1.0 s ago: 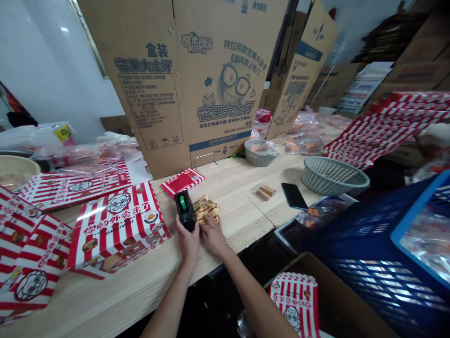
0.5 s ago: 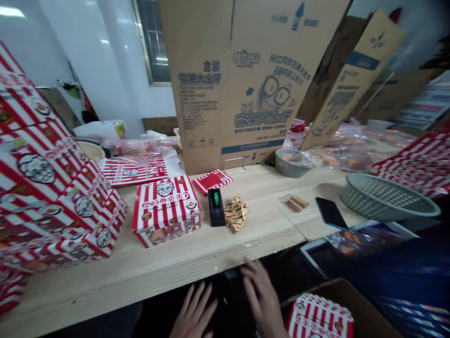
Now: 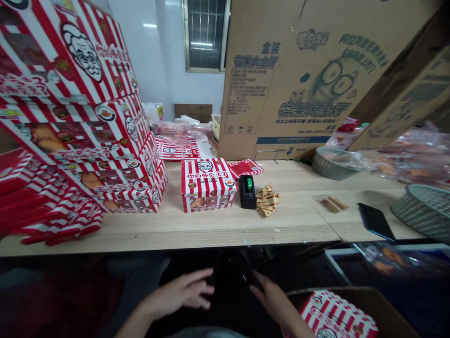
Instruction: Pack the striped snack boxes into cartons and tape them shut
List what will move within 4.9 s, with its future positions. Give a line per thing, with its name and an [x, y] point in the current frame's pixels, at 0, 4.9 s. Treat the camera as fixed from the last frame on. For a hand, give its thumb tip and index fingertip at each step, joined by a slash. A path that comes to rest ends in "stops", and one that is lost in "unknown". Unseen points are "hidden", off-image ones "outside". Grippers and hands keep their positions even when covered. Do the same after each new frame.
left hand: [205, 280]/[212, 268] [304, 195]/[222, 197]
right hand: [254, 286]/[249, 272] [296, 149]/[283, 144]

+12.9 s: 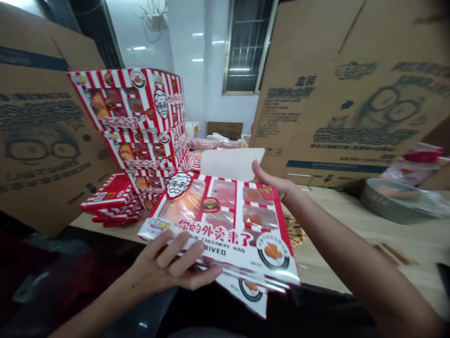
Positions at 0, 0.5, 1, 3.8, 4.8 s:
red-and-white striped carton with window: [229, 221] [229, 221] [229, 221] [229, 221] [221, 251]
stack of striped snack boxes: [219, 228] [239, 214] [223, 205] hidden [207, 234]
stack of striped snack boxes: [112, 197] [112, 197] [112, 197] [254, 192] [237, 201]
left hand: [193, 253]/[212, 266] [200, 223]/[206, 199] unknown
right hand: [248, 162]/[233, 196] [255, 192]/[233, 183] [243, 216]/[232, 173] [260, 171]/[255, 181] [239, 197]/[230, 193]

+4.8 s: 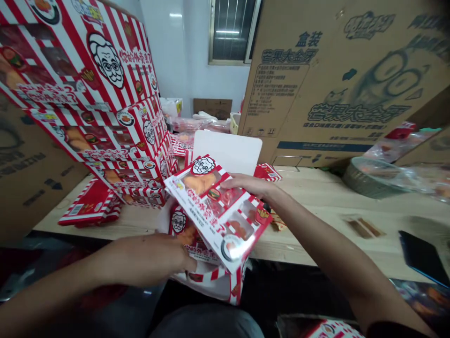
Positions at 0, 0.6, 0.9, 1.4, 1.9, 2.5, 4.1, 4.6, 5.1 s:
red-and-white striped carton with window: [204, 258] [179, 252] [190, 256] [193, 261] [196, 258] [195, 250] [187, 230] hidden hidden
stack of striped snack boxes: [188, 237] [175, 243] [180, 249] [182, 256] [184, 254] hidden hidden hidden hidden
stack of striped snack boxes: [219, 208] [212, 176] [227, 204] [230, 208] [227, 210] [203, 220] [198, 210] hidden hidden
flat striped snack box with red back: [267, 173] [267, 173] [267, 173] [267, 173] [267, 173] [267, 173] [260, 170] [258, 168] [266, 161]
left hand: [182, 265]/[192, 278] [174, 220]/[174, 229] [190, 197]/[187, 203] [194, 185]/[195, 188] [194, 180]/[195, 185] [198, 183]/[200, 190] [156, 209]/[161, 200] unknown
right hand: [224, 193]/[215, 187] [223, 170]/[215, 176] [232, 197]/[225, 204] [242, 212]/[234, 213] [233, 210]/[227, 214] [222, 202]/[207, 206] [268, 170]/[272, 165] [248, 174]/[247, 170] [259, 160]/[260, 159]

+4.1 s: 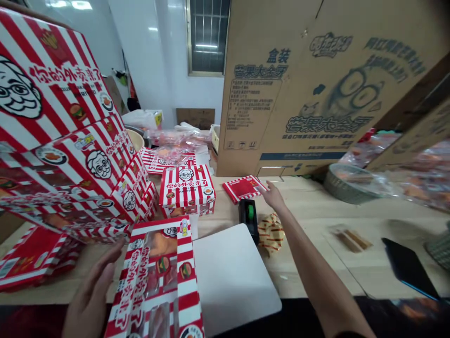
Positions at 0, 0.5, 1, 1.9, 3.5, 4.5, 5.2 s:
red-and-white striped carton with window: [160, 282] hidden hidden [156, 304] [158, 301] [159, 304] [159, 294]
stack of striped snack boxes: [158, 282] hidden hidden [160, 290] [161, 287] [162, 294] [162, 278]
flat striped snack box with red back: [245, 188] [243, 184] [251, 177] [258, 212] [263, 294] [216, 295] [211, 260]
right hand: [253, 188]/[257, 181] [233, 190]/[233, 185] [244, 176]/[244, 174] [263, 231]/[258, 212] [236, 238]/[230, 222] [238, 306]/[215, 245] [228, 323]/[218, 272]

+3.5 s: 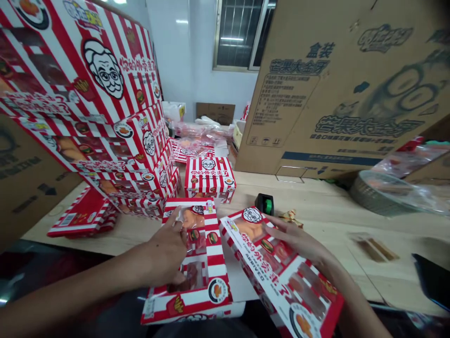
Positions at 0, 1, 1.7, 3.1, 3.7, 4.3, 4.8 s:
red-and-white striped carton with window: [190, 258] [189, 262] [188, 255] [192, 246] [192, 249] [184, 253] [182, 249]
stack of striped snack boxes: [192, 249] [191, 255] [190, 243] [192, 233] [192, 238] hidden hidden
flat striped snack box with red back: [280, 272] [239, 261] [236, 234] [238, 233] [237, 240] [212, 244] [183, 245]
left hand: [185, 272]/[186, 250] [194, 277]/[190, 243] [190, 267]/[188, 236] [224, 265]/[224, 268] [196, 274]/[195, 261] [167, 256]/[175, 236] [168, 229]/[163, 201]
right hand: [260, 220]/[252, 208] [263, 269]/[240, 222] [250, 284]/[244, 242] [243, 275]/[236, 262] [256, 242]/[254, 216] [228, 247]/[231, 218] [207, 265]/[212, 226]

